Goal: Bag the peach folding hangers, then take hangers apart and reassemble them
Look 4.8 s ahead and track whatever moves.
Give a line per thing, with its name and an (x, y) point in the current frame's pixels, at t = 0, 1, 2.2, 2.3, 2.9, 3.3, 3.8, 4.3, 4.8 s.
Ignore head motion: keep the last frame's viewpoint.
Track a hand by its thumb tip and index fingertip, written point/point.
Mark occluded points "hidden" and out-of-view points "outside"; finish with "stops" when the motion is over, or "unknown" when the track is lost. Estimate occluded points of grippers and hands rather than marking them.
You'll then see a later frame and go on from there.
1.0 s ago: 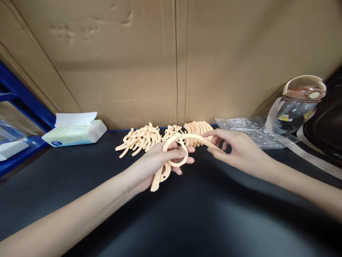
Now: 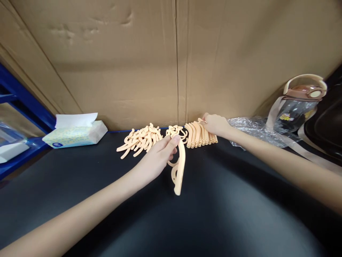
peach long curved hanger arm: (181, 164) (207, 133) (203, 148) (218, 155) (213, 123) (208, 132) hidden hidden hidden
peach hanger hook: (171, 163) (189, 155) hidden hidden (171, 147) stops
peach notched hanger end piece: (175, 173) (272, 196) (189, 152) (186, 138) (137, 134) (122, 154) stops
left hand: (181, 137)/(175, 151) (188, 130)/(182, 145) (188, 145)/(191, 157) (186, 141)/(184, 154) (146, 128)/(142, 130) (160, 142)/(154, 134) (189, 198)/(182, 166) (181, 205)/(182, 174) (181, 205)/(181, 173)
right hand: (202, 121)/(203, 121) (208, 134)/(206, 142) (206, 149)/(205, 158) (206, 137)/(203, 148) (213, 122)/(211, 124) (211, 133)/(204, 135) (192, 194)/(186, 164) (199, 196)/(189, 166) unknown

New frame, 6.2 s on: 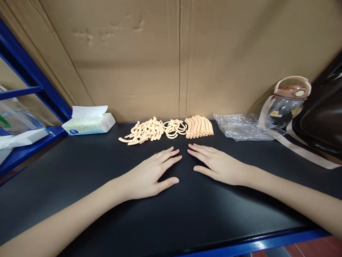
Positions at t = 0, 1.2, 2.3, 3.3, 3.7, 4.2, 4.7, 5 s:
peach notched hanger end piece: hidden hidden hidden (137, 138) (139, 139) (164, 143) (174, 157) (170, 155)
left hand: (179, 180)/(182, 158) (180, 181)/(183, 158) (180, 181)/(183, 158) (145, 140)/(137, 140) (146, 140)/(139, 144) (161, 148)/(156, 150) (171, 163)/(167, 165) (166, 159)/(162, 162)
right hand: (194, 170)/(188, 152) (194, 170)/(188, 151) (194, 170)/(188, 152) (195, 170)/(188, 152) (194, 170)/(187, 152) (194, 170)/(188, 148) stops

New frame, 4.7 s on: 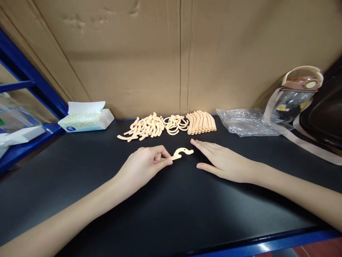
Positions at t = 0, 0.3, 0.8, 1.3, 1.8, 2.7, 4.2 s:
peach notched hanger end piece: (129, 138) (129, 138) (129, 138) (129, 138) (131, 138) (167, 155) (164, 144)
peach notched hanger end piece: (175, 154) (171, 152) (169, 154) (169, 154) (169, 154) (169, 154) (164, 147)
left hand: (172, 160)/(168, 163) (167, 156)/(163, 159) (159, 148)/(152, 147) (121, 137)/(124, 133) (126, 137)/(126, 140) (165, 159)/(162, 162) (158, 148)/(159, 147)

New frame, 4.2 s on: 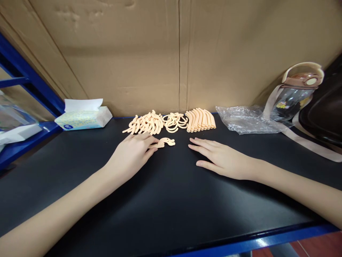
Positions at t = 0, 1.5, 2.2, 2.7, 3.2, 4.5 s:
peach long curved hanger arm: hidden hidden hidden hidden (208, 113) (199, 140)
peach long curved hanger arm: hidden hidden hidden hidden (207, 114) (199, 143)
left hand: (156, 146)/(157, 145) (162, 147)/(165, 141) (170, 155)/(175, 144) (171, 157)/(176, 147) (165, 147)/(166, 143) (175, 163)/(178, 155)
right hand: (197, 165)/(190, 147) (196, 148)/(190, 136) (200, 113)/(206, 110) (203, 115)/(205, 111) (203, 111)/(207, 108) (201, 142)/(199, 142)

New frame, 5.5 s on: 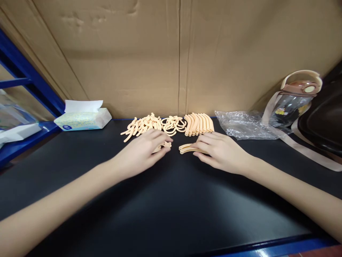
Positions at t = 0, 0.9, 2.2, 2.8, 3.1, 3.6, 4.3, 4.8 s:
peach hanger hook: hidden (169, 125) (175, 162) (182, 153) (183, 154) (185, 155) (187, 156) (196, 137)
left hand: (170, 148)/(172, 143) (166, 126)/(171, 118) (172, 178)/(184, 162) (170, 168)/(173, 167) (171, 166)/(173, 167) (171, 165)/(173, 170) (171, 166)/(175, 172) (177, 174)/(182, 158)
right hand: (195, 152)/(193, 150) (196, 158)/(195, 158) (191, 167)/(190, 165) (190, 175)/(188, 169) (186, 186)/(184, 172) (188, 188)/(179, 163) (189, 198)/(191, 176) (192, 164)/(195, 151)

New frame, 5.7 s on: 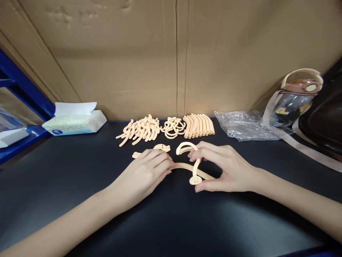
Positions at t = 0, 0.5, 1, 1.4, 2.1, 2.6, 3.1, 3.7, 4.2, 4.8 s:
peach long curved hanger arm: (193, 169) (176, 205) (157, 200) (174, 174) (171, 174) (169, 173) (172, 170) (174, 173) (176, 175) (177, 175)
peach hanger hook: (194, 147) (197, 141) (200, 142) (200, 142) (201, 142) (201, 141) (199, 142) (196, 146) stops
left hand: (171, 170)/(175, 169) (165, 168)/(177, 173) (174, 180)/(178, 175) (173, 183)/(183, 182) (170, 178)/(183, 165) (170, 176)/(177, 172) (172, 174)/(179, 169) (174, 174)/(180, 169) (173, 177)/(182, 170) (171, 175)/(182, 169)
right hand: (193, 191)/(192, 164) (192, 174)/(189, 158) (189, 169)/(185, 162) (198, 151)/(191, 157) (192, 161)/(189, 163) (190, 160)/(186, 162) (190, 160)/(189, 160) (190, 167)/(186, 165) (190, 168)/(188, 167) (188, 167)/(188, 169)

